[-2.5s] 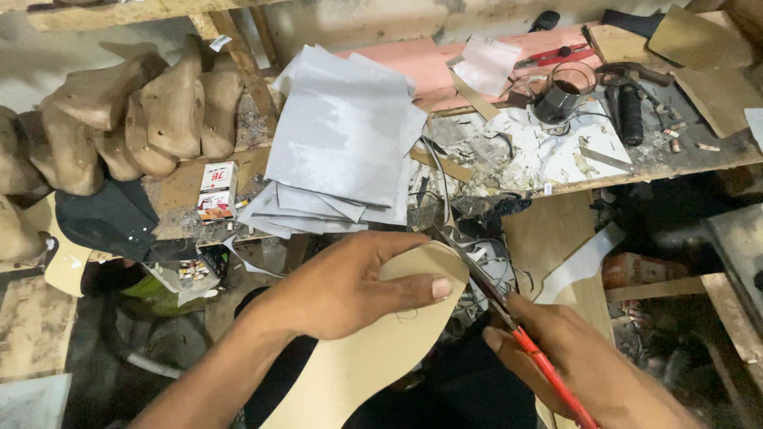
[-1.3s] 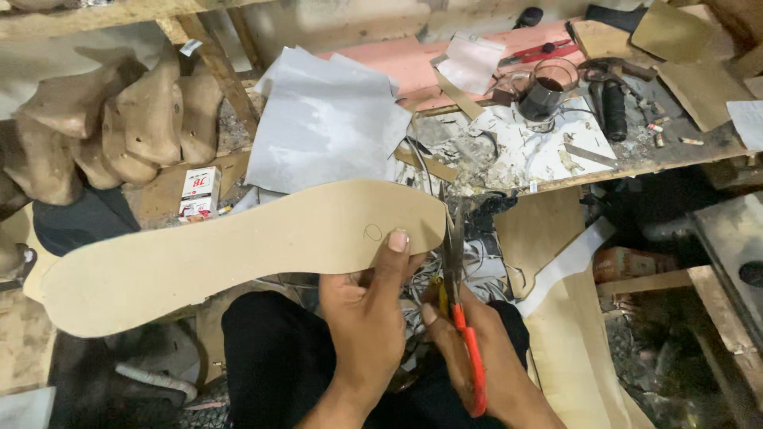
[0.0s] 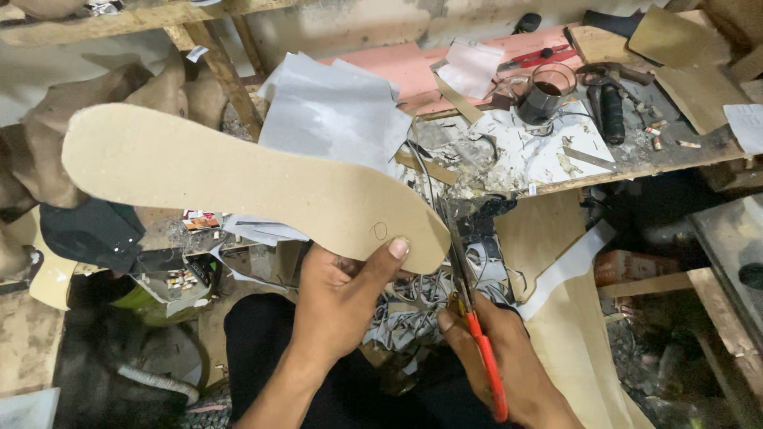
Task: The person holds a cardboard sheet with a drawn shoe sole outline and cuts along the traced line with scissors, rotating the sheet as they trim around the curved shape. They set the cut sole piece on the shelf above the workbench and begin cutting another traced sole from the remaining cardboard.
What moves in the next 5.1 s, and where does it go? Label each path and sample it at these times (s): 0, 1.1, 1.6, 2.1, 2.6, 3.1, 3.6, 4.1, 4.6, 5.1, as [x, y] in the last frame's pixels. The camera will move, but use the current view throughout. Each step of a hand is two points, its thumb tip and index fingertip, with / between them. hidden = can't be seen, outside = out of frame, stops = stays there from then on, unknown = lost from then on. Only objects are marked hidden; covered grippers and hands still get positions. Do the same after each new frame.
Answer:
red-handled scissors: [469, 304] [510, 294] [504, 298] [457, 295] [489, 300] [484, 298] [540, 247] [565, 254] [457, 335] [459, 327]
tan cardboard insole: [256, 185] [384, 341] [331, 111] [337, 195] outside outside stops
cardboard sheet with traced soles: [331, 113] [331, 113] [331, 113] [331, 113] [331, 113] [328, 140] [452, 216] [451, 222] [381, 150] [395, 146]
left hand: [399, 243]/[401, 228] [424, 266]/[432, 252] [326, 222]/[306, 203] [416, 260]/[407, 236] outside [296, 184]/[253, 157] [449, 302]/[461, 286] [389, 283]/[394, 252] [390, 246]/[370, 208] [412, 264]/[395, 223]
right hand: [446, 318]/[452, 325] [475, 308]/[482, 309] [476, 308]/[488, 311] [437, 314]/[448, 315] [463, 321]/[470, 332] [460, 318]/[471, 323] [516, 268]/[481, 249] [520, 283]/[512, 261] [455, 367]/[441, 337] [440, 346]/[432, 330]

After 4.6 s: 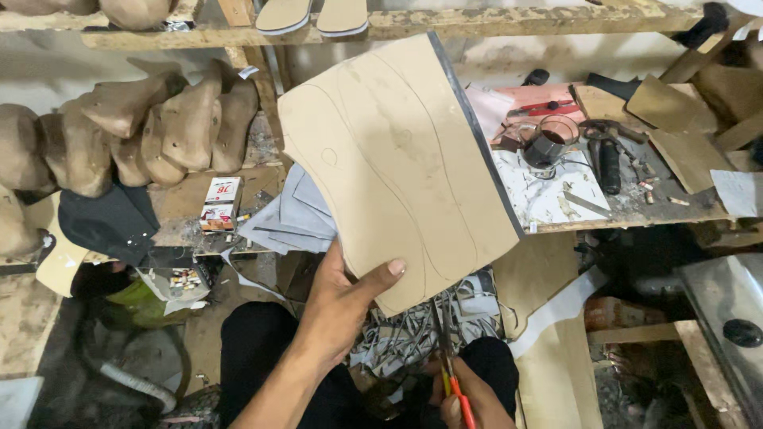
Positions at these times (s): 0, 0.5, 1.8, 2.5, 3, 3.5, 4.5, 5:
red-handled scissors: [448, 363] [453, 354] [455, 365] [461, 363] [459, 362] [457, 360] [457, 341] [467, 346]
cardboard sheet with traced soles: [399, 173] [413, 170] [396, 171] [421, 198] [427, 203] [444, 220] [443, 220] [459, 228]
left hand: [397, 264]/[380, 226] [419, 282]/[404, 242] [409, 269]/[390, 237] [419, 287]/[397, 247] [416, 288]/[390, 242] [417, 303]/[393, 247] [413, 271]/[408, 251] [419, 251]/[417, 231]
right hand: [444, 395]/[431, 364] [434, 370]/[425, 354] [438, 377]/[434, 357] [448, 381]/[445, 331] [453, 385]/[440, 336] [445, 382]/[437, 354] [447, 365]/[438, 353] [459, 369]/[440, 344]

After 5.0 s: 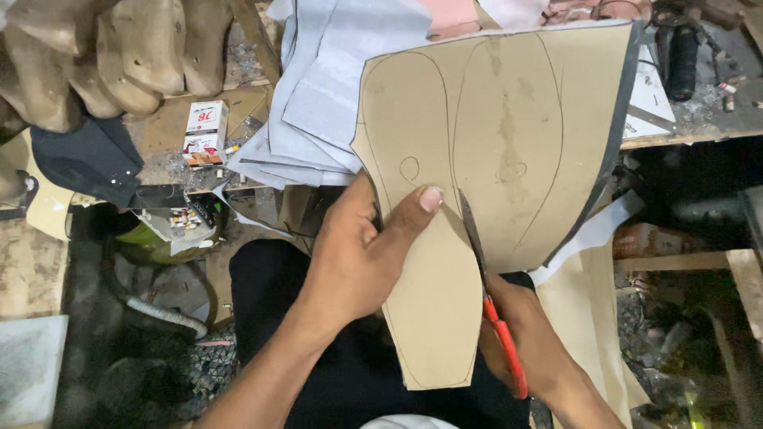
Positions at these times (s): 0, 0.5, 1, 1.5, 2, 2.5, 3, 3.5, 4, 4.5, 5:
red-handled scissors: [485, 288] [489, 298] [487, 226] [483, 209] [464, 219] [484, 237] [488, 250] [490, 277] [505, 280] [525, 300] [545, 306]
cardboard sheet with traced soles: [483, 161] [480, 164] [502, 179] [502, 174] [497, 171] [511, 190] [530, 198] [547, 218] [557, 239] [562, 269] [551, 229]
left hand: [431, 192]/[431, 165] [432, 206]/[431, 179] [453, 233]/[456, 207] [458, 231]/[463, 212] [415, 188]/[422, 163] [441, 217]/[447, 188] [452, 216]/[454, 201] [456, 226]/[458, 215] [468, 230]/[469, 206] [469, 251]/[471, 237] [472, 269]/[466, 257]
right hand: [476, 312]/[455, 286] [452, 321]/[448, 285] [457, 308]/[450, 285] [461, 311]/[463, 300] [455, 314]/[454, 262] [462, 300]/[454, 267] [452, 311]/[452, 255] [471, 301]/[459, 264] [482, 302]/[474, 289] [487, 313]/[487, 291] [532, 325]/[560, 338]

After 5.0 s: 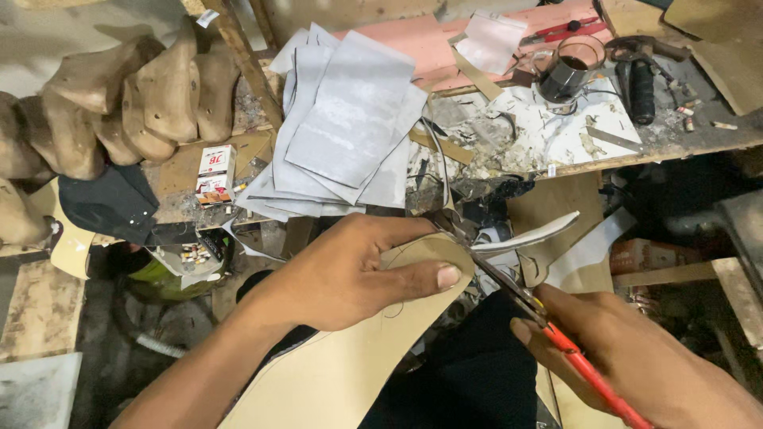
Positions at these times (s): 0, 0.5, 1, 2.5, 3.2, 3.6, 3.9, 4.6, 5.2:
red-handled scissors: [539, 317] [524, 281] [497, 280] [515, 310] [508, 314] [508, 312] [504, 321] [494, 323] [482, 253]
cardboard sheet with traced soles: [525, 236] [421, 302] hidden hidden hidden hidden hidden hidden hidden
tan cardboard insole: [346, 352] [334, 293] [318, 221] [378, 104] [400, 126] [393, 132] [420, 158] [410, 176] [428, 239]
left hand: [459, 276]/[456, 268] [412, 199]/[442, 183] [466, 220]/[466, 211] [457, 227]/[461, 200] [452, 266]/[465, 246] [453, 271]/[465, 243] [443, 242]/[444, 214] [439, 240]/[438, 212] [452, 266]/[441, 238]
right hand: [528, 336]/[556, 347] [506, 303]/[526, 312] [469, 290]/[462, 270] [493, 323]/[496, 322] [480, 318]/[484, 308] [490, 324]/[505, 327] [483, 331]/[476, 306] [475, 335]/[470, 319] [472, 325]/[459, 306]

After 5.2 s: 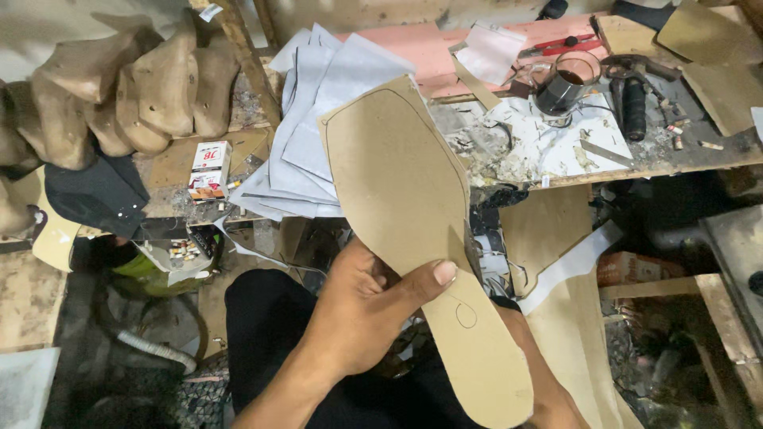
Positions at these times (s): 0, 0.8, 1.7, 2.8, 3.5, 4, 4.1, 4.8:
red-handled scissors: [475, 260] [459, 257] [464, 322] [468, 310] [481, 309] [509, 323] [513, 322] [526, 319]
tan cardboard insole: [423, 244] [422, 279] [409, 301] [416, 337] [393, 349] [355, 356] [350, 361] [347, 338]
left hand: [446, 272]/[436, 244] [425, 254]/[416, 234] [410, 251]/[400, 221] [427, 256]/[433, 237] [437, 273]/[446, 262] [432, 289]/[444, 276] [432, 289]/[446, 275] [400, 267]/[437, 210]
right hand: [462, 331]/[450, 313] [448, 312]/[440, 288] [450, 334]/[441, 317] [445, 328]/[438, 307] [456, 327]/[443, 305] [483, 338]/[489, 325] [492, 342]/[505, 333] [511, 343]/[523, 345]

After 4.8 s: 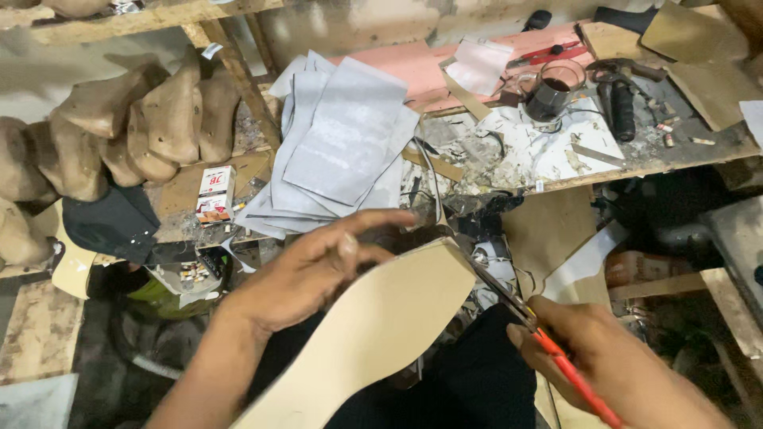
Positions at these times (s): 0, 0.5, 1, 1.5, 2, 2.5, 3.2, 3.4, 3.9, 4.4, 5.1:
red-handled scissors: [531, 322] [490, 279] [494, 296] [498, 310] [494, 320] [484, 317] [526, 310] [519, 310] [503, 304] [549, 295] [520, 304]
tan cardboard insole: [352, 346] [298, 249] [280, 236] [274, 170] [279, 162] [287, 163] [418, 216] [424, 322] [401, 370] [412, 343] [450, 351]
left hand: [399, 274]/[432, 218] [439, 235]/[441, 221] [438, 242]/[438, 224] [430, 241]/[426, 220] [426, 250]/[427, 233] [414, 256]/[416, 241] [368, 215]/[352, 191] [421, 252]/[416, 224] [438, 284]/[435, 260] [387, 244]/[382, 218] [447, 295]/[435, 256]
right hand: [517, 347]/[530, 347] [459, 292]/[460, 295] [460, 304]/[462, 311] [472, 320]/[477, 320] [471, 330]/[470, 323] [467, 327]/[474, 335] [492, 313]/[494, 322] [493, 311]/[510, 318] [497, 312]/[514, 306] [506, 304]/[511, 307] [479, 328]/[474, 321]

